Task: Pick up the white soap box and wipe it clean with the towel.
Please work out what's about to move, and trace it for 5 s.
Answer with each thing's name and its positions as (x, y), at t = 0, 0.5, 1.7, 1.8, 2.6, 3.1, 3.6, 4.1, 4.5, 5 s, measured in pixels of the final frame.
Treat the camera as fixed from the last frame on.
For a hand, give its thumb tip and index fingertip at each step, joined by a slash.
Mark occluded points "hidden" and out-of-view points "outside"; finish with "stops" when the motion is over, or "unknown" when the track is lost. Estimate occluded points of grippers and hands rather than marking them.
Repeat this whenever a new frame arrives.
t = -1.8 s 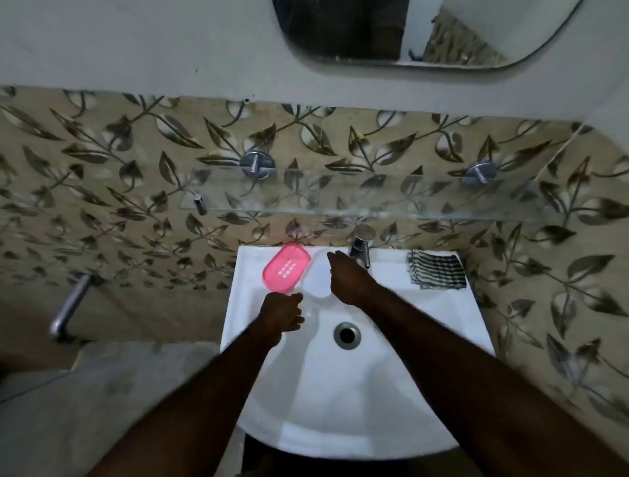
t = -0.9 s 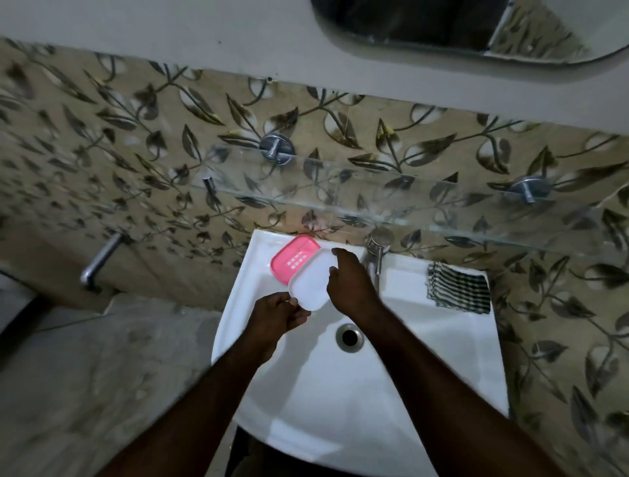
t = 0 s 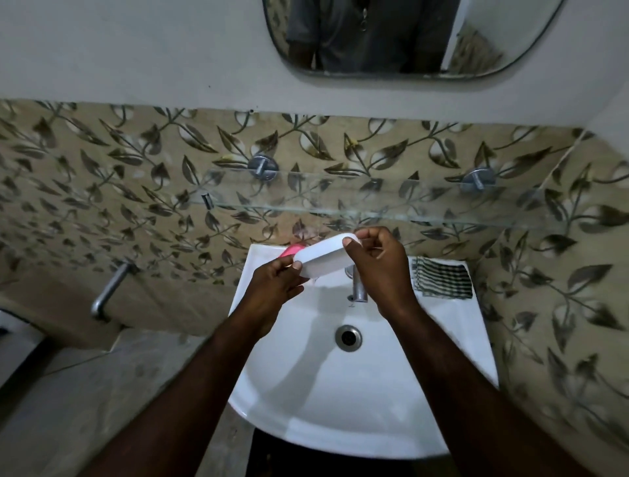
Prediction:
white soap box: (325, 256) (333, 233) (362, 253) (366, 252) (357, 257) (338, 273) (324, 281) (344, 247) (342, 236) (333, 241)
checkered towel: (442, 278) (442, 278) (442, 278) (446, 273) (440, 277) (382, 287) (351, 285) (354, 291) (356, 284) (345, 291)
left hand: (299, 264)/(304, 259) (299, 239)/(301, 227) (353, 236)/(366, 249) (357, 233)/(373, 246) (347, 242)/(363, 249) (332, 250)/(361, 258) (324, 249)/(358, 256) (335, 227)/(366, 241) (334, 217)/(357, 225) (327, 222)/(352, 231)
right hand: (345, 237)/(353, 237) (358, 231)/(369, 223) (412, 257)/(414, 269) (415, 274)/(417, 283) (443, 266)/(439, 262) (373, 283)/(373, 268) (324, 271)/(324, 255) (329, 268)/(328, 278) (328, 267)/(327, 276) (319, 286)/(321, 289)

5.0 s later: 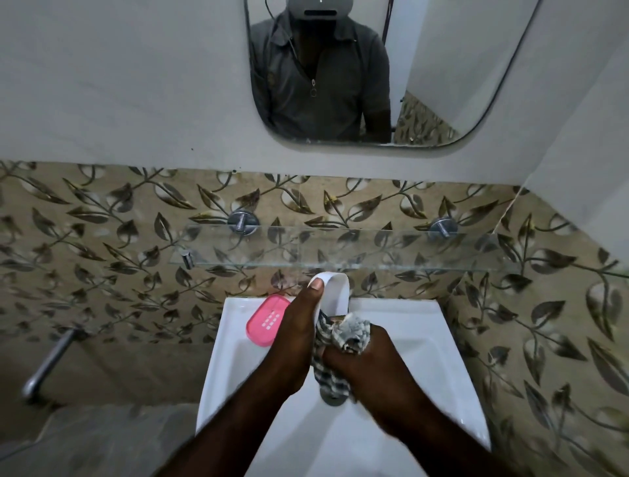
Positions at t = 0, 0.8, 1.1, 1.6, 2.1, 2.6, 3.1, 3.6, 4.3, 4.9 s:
white soap box: (331, 300) (333, 302) (326, 299) (324, 300) (323, 287) (328, 299) (332, 299) (328, 304) (329, 300) (328, 310)
checkered towel: (339, 346) (344, 339) (339, 332) (339, 329) (346, 307) (345, 343) (345, 343) (330, 374) (340, 340) (336, 374)
left hand: (322, 280)/(350, 290) (319, 275)/(350, 286) (314, 279)/(337, 285) (315, 287)/(344, 289) (318, 280)/(350, 281) (315, 272)/(331, 278) (321, 271)/(336, 285) (319, 265)/(331, 274) (323, 265)/(335, 273) (330, 272)/(340, 282)
right hand: (320, 348)/(323, 352) (330, 340)/(331, 346) (316, 337)/(322, 341) (323, 323)/(316, 318) (325, 297)/(324, 287) (316, 349)/(317, 344) (317, 350)/(317, 342) (332, 373)/(312, 345) (316, 353)/(313, 350) (336, 362)/(315, 342)

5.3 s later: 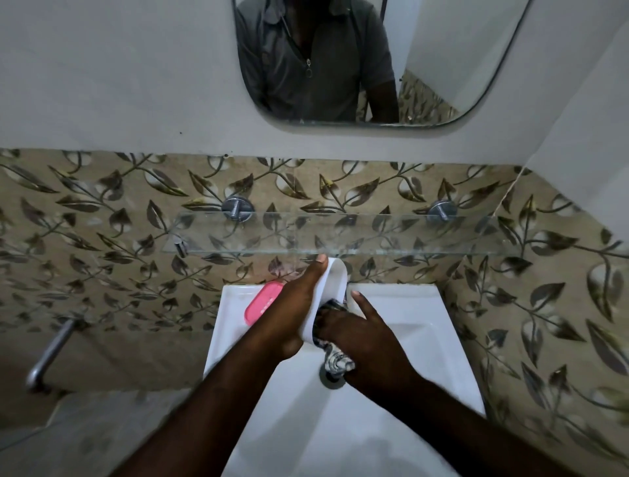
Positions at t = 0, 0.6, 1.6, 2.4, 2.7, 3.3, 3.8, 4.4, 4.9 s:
white soap box: (325, 294) (319, 286) (320, 277) (317, 272) (323, 281) (314, 277) (317, 281) (314, 253) (327, 238)
checkered towel: (336, 356) (328, 321) (321, 327) (312, 312) (323, 313) (326, 323) (330, 331) (322, 314) (330, 299)
left hand: (328, 254)/(338, 266) (315, 281)/(334, 283) (300, 256)/(328, 256) (293, 252)/(323, 252) (312, 264)/(338, 272) (296, 251)/(322, 250) (311, 256)/(328, 262) (316, 251)/(333, 261) (329, 238)/(342, 248)
right hand: (334, 352)/(311, 331) (297, 323)/(294, 312) (329, 325)/(312, 299) (299, 312)/(292, 292) (306, 313)/(306, 317) (320, 325)/(309, 297) (343, 331)/(320, 304) (300, 314)/(293, 298) (302, 294)/(300, 286)

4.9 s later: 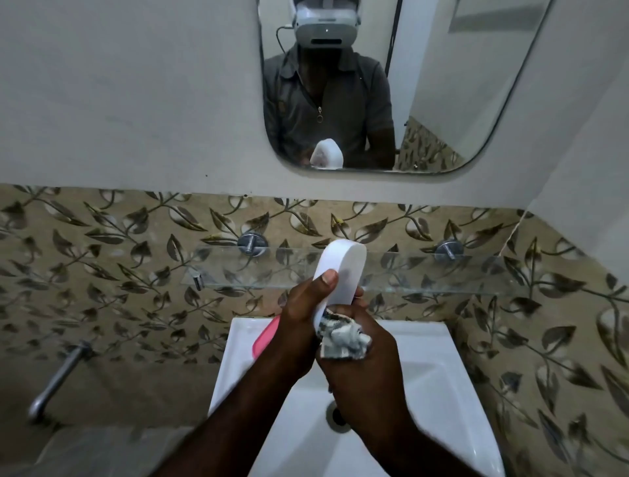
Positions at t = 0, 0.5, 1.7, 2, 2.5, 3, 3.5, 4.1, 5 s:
white soap box: (340, 277) (334, 272) (329, 311) (338, 314) (339, 318) (339, 307) (334, 300) (339, 304) (351, 318)
checkered towel: (343, 337) (340, 323) (336, 315) (348, 293) (347, 305) (346, 328) (340, 347) (349, 351) (381, 302)
left hand: (344, 278)/(353, 286) (332, 268)/(343, 270) (318, 280)/(334, 296) (329, 276)/(361, 282) (328, 278)/(360, 287) (319, 277)/(354, 282) (312, 268)/(343, 279) (322, 269)/(348, 280) (348, 274)/(373, 275)
right hand: (316, 331)/(315, 324) (316, 318)/(313, 314) (337, 314)/(323, 307) (350, 297)/(339, 281) (346, 303)/(334, 291) (342, 323)/(333, 315) (333, 347)/(325, 334) (342, 351)/(332, 338) (353, 285)/(358, 278)

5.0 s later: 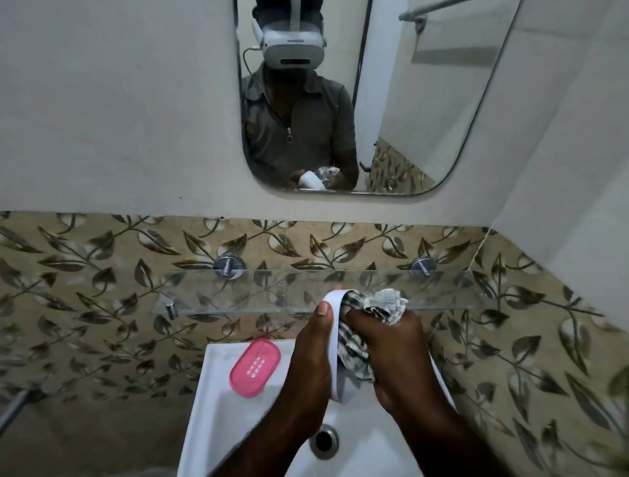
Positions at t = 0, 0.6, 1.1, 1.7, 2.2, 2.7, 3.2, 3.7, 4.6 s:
white soap box: (337, 342) (325, 322) (326, 336) (321, 331) (334, 332) (354, 331) (358, 311) (346, 312) (331, 328)
checkered towel: (366, 325) (338, 361) (340, 343) (351, 338) (381, 333) (406, 334) (419, 311) (391, 323) (368, 334)
left hand: (333, 298)/(357, 297) (314, 288)/(339, 298) (315, 303)/(339, 311) (327, 313)/(329, 287) (356, 317)/(334, 292) (362, 335)/(337, 286) (373, 340)/(356, 310) (367, 349)/(349, 298) (357, 346)/(364, 321)
right hand: (338, 309)/(342, 301) (342, 358)/(319, 339) (326, 353)/(334, 359) (326, 321)/(323, 303) (366, 317)/(359, 305) (385, 306)/(372, 295) (393, 302)/(406, 289) (367, 320)/(379, 297) (363, 330)/(338, 283)

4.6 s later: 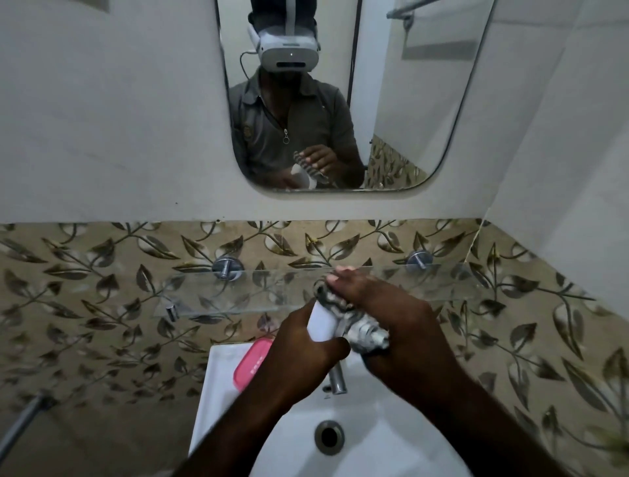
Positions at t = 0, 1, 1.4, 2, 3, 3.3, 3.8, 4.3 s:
white soap box: (324, 322) (323, 321) (319, 322) (320, 322) (323, 310) (317, 316) (313, 336) (305, 336)
checkered towel: (358, 326) (351, 322) (339, 323) (345, 324) (361, 298) (371, 300) (358, 312) (337, 323)
left hand: (349, 339)/(356, 314) (353, 331)/(360, 309) (346, 325)/(351, 305) (347, 330)/(355, 305) (335, 345)/(339, 321) (342, 348)/(334, 306) (335, 366)/(352, 321) (335, 354)/(334, 315)
right hand: (352, 321)/(327, 277) (347, 314)/(325, 270) (341, 317)/(316, 278) (346, 319)/(319, 277) (342, 305)/(332, 286) (341, 306)/(343, 272) (322, 332)/(324, 280) (336, 331)/(309, 296)

